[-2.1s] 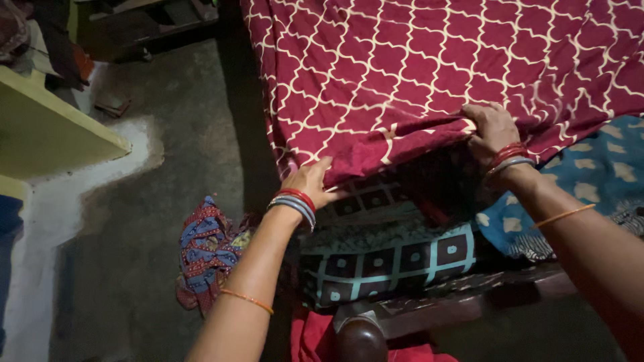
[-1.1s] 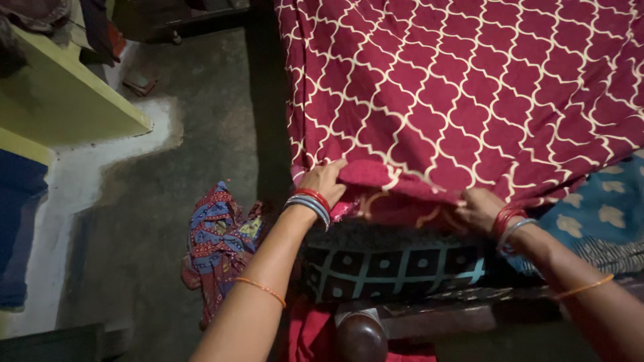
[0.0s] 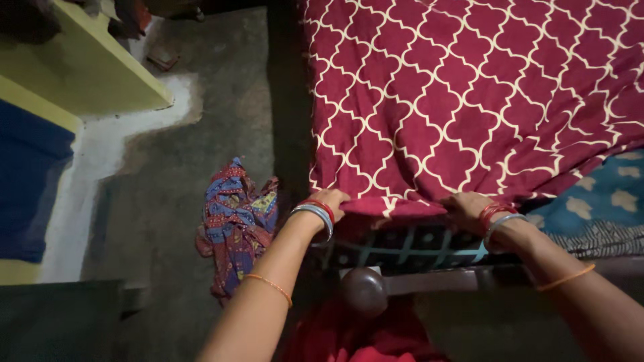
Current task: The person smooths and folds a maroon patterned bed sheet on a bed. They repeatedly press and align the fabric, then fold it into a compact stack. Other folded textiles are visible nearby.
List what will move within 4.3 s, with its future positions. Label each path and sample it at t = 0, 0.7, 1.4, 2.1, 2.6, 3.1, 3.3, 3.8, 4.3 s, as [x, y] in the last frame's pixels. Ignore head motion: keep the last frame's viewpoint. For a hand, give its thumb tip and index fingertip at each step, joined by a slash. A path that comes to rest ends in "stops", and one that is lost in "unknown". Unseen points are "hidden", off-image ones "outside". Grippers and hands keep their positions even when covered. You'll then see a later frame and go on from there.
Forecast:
maroon lattice-patterned bed sheet: [463, 101] [481, 72] [490, 65] [487, 66] [484, 69] [475, 79] [471, 78] [469, 97] [461, 107]
left hand: [340, 213]/[349, 197] [355, 164]/[355, 157] [400, 143]/[400, 133] [360, 148]/[372, 138] [340, 143]/[347, 137] [354, 189]/[356, 169] [342, 188]/[351, 182] [335, 252]/[335, 223] [384, 175]/[369, 142]
right hand: [444, 217]/[439, 201] [469, 149]/[462, 137] [449, 144]/[444, 125] [467, 155]/[455, 140] [474, 175]/[473, 146] [484, 168]/[460, 141] [470, 197]/[453, 174] [449, 241]/[446, 227] [444, 181]/[443, 161]

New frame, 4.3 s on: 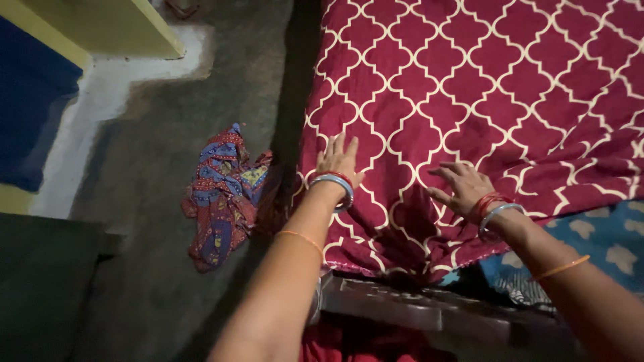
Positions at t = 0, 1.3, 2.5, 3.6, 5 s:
maroon lattice-patterned bed sheet: [463, 116] [451, 125] [460, 115] [457, 113] [554, 65]
left hand: [363, 176]/[354, 136] [358, 221]/[379, 189] [361, 199]/[365, 187] [376, 234]/[383, 183] [528, 203]/[540, 158]
right hand: [425, 195]/[431, 172] [439, 241]/[444, 237] [437, 213]/[446, 189] [448, 212]/[448, 185] [578, 252]/[590, 222]

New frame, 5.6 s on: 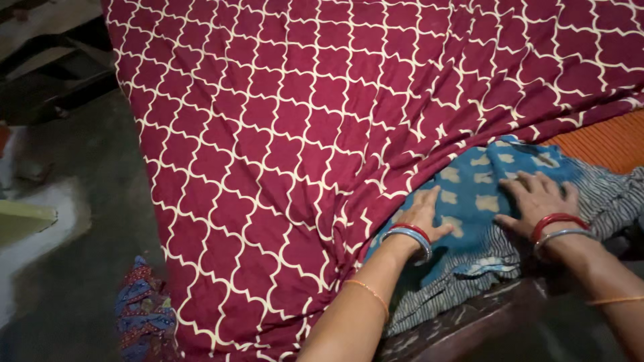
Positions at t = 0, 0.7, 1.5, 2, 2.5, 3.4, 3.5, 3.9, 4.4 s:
maroon lattice-patterned bed sheet: [312, 131] [312, 131] [312, 131] [312, 131] [312, 131] [312, 131] [312, 131] [312, 99] [307, 111]
blue leaf-print pillow: [483, 216] [478, 212] [548, 130] [472, 72] [268, 117] [225, 187] stops
left hand: [450, 230]/[436, 186] [468, 225]/[446, 173] [510, 172]/[517, 128] [422, 75]/[437, 38] [196, 94]/[189, 68] [308, 163]/[298, 151] [321, 184]/[309, 167] [332, 207]/[334, 194] [319, 186]/[314, 160]
right hand: [498, 219]/[505, 179] [506, 186]/[515, 181] [550, 80]/[562, 63] outside [233, 40]/[225, 16] [354, 163]/[352, 152] [366, 174]/[365, 164] [380, 209]/[373, 202] [402, 207]/[395, 176]

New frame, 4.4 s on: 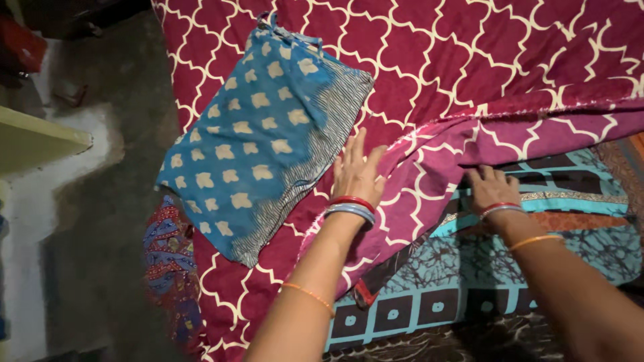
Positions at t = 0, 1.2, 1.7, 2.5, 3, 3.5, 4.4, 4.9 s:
maroon lattice-patterned bed sheet: [423, 101] [408, 143] [376, 153] [382, 131] [382, 131] [350, 150] [334, 262] [318, 281]
dark brown floral cloth with red trim: [374, 282] [383, 270] [441, 255] [294, 33] [254, 120] stops
left hand: [382, 180]/[383, 147] [357, 218]/[355, 186] [362, 249]/[363, 203] [249, 95]/[233, 80] [296, 198]/[273, 175] [332, 244]/[308, 220] [336, 323]/[335, 280] [274, 305]/[280, 287]
right hand: [470, 212]/[469, 173] [407, 234]/[416, 223] [478, 256]/[484, 249] [399, 238]/[411, 207] [347, 243]/[352, 218] [357, 288]/[349, 258] [370, 308]/[372, 286] [383, 304]/[382, 277]

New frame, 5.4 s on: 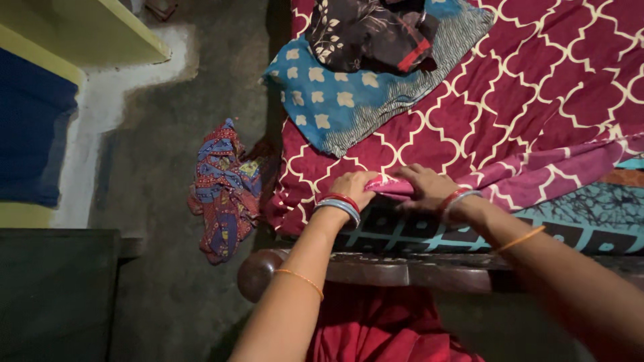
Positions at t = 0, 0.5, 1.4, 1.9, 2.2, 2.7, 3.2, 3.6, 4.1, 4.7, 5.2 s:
maroon lattice-patterned bed sheet: [483, 111] [476, 116] [435, 128] [436, 135] [447, 128] [483, 116] [478, 120] [484, 122] [493, 127] [501, 124] [499, 129]
left hand: [372, 192]/[378, 174] [318, 174]/[321, 173] [251, 236]/[262, 221] [302, 204]/[306, 174] [373, 207]/[383, 194] [392, 192]/[387, 151] [402, 186]/[390, 144] [405, 191]/[391, 148] [411, 208]/[409, 157] [427, 194]/[409, 150] [421, 202]/[412, 151]
right hand: [403, 208]/[393, 169] [424, 196]/[411, 176] [381, 241]/[381, 235] [374, 230]/[377, 232] [393, 216]/[396, 216] [442, 190]/[437, 155] [466, 178]/[451, 163] [471, 163]/[455, 154] [489, 192]/[477, 191] [495, 174]/[506, 179] [491, 201]/[479, 177]

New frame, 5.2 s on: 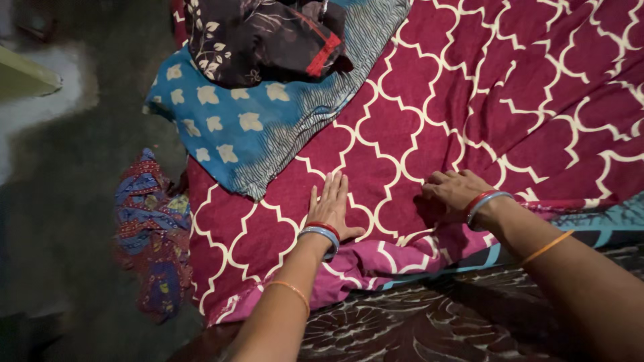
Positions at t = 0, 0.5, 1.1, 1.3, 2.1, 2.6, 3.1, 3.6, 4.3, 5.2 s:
maroon lattice-patterned bed sheet: [433, 141] [423, 146] [412, 152] [414, 149] [397, 158] [386, 164] stops
left hand: [363, 234]/[342, 174] [363, 231]/[342, 176] [350, 232]/[325, 174] [354, 232]/[327, 177] [359, 177]/[333, 133] [362, 157]/[345, 122] [368, 147]/[359, 112] [367, 147]/[359, 110] [368, 147]/[360, 111] [379, 175]/[360, 141]
right hand: [441, 220]/[423, 192] [415, 251]/[403, 220] [407, 218]/[405, 219] [424, 251]/[411, 246] [375, 144]/[383, 114] [384, 144]/[407, 112] [386, 143]/[407, 112] [387, 143]/[407, 111] [387, 143]/[407, 111] [395, 162]/[413, 132]

